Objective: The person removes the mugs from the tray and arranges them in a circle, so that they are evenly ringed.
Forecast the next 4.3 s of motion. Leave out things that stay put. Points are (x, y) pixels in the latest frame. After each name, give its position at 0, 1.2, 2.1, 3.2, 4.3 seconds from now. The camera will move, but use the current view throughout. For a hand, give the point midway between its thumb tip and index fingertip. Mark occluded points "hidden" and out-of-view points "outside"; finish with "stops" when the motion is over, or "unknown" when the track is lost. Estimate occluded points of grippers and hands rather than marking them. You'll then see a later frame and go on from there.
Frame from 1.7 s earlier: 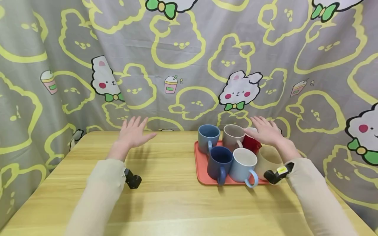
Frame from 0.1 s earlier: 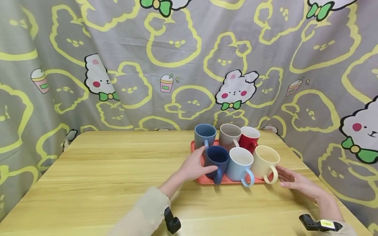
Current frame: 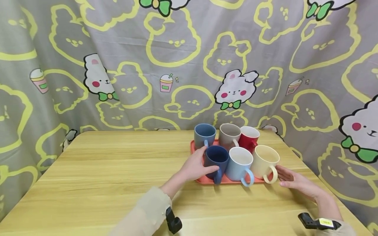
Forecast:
navy blue mug: (217, 163) (218, 162) (175, 150) (139, 140) (139, 141)
left hand: (213, 157) (219, 154) (175, 141) (136, 132) (135, 129)

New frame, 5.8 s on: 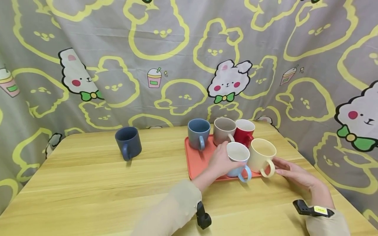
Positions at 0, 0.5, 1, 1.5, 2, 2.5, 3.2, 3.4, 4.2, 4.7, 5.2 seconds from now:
light blue mug with white interior: (237, 159) (238, 159) (233, 159) (208, 159) (157, 163) (103, 158) (98, 153) (100, 153) (104, 152) stops
left hand: (240, 154) (241, 154) (236, 154) (211, 152) (157, 155) (98, 149) (92, 145) (94, 145) (99, 144) stops

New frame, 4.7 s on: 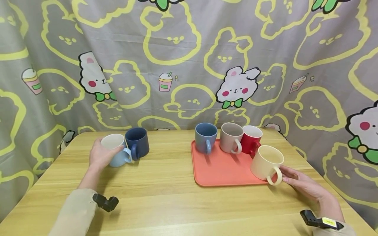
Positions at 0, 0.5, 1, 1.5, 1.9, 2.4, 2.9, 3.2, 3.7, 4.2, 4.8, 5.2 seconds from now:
left hand: (111, 142) (111, 142) (110, 136) (153, 137) (195, 142) (240, 152) (262, 156) (269, 158) (273, 157) (273, 159) stops

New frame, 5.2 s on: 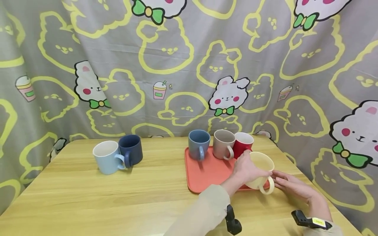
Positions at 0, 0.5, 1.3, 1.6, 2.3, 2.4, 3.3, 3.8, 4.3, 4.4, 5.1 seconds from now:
pale yellow mug: (260, 170) (245, 175) (170, 157) (159, 153) (154, 155) (154, 155) (152, 152) stops
left hand: (264, 165) (248, 168) (171, 149) (158, 146) (154, 148) (153, 148) (149, 148) (148, 148) (150, 142) (155, 141) (192, 147)

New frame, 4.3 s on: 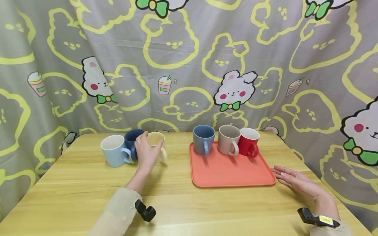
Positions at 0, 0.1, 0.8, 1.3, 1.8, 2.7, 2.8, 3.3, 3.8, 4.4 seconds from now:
slate blue mug: (204, 140) (204, 140) (204, 140) (204, 140) (204, 139) (202, 137) (202, 136) (192, 139) (168, 145) (120, 158)
left hand: (155, 137) (159, 136) (197, 142) (208, 148) (211, 149) (203, 148) (202, 148) (191, 155) (162, 164) (112, 179)

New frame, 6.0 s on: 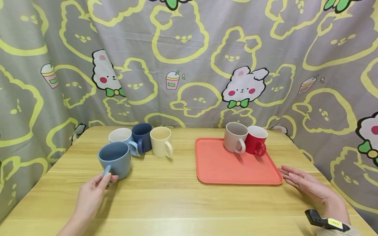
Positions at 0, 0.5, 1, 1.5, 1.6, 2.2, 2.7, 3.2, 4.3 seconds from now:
left hand: (112, 175) (113, 174) (110, 175) (113, 162) (124, 158) (185, 146) (216, 139) (235, 141) (244, 148)

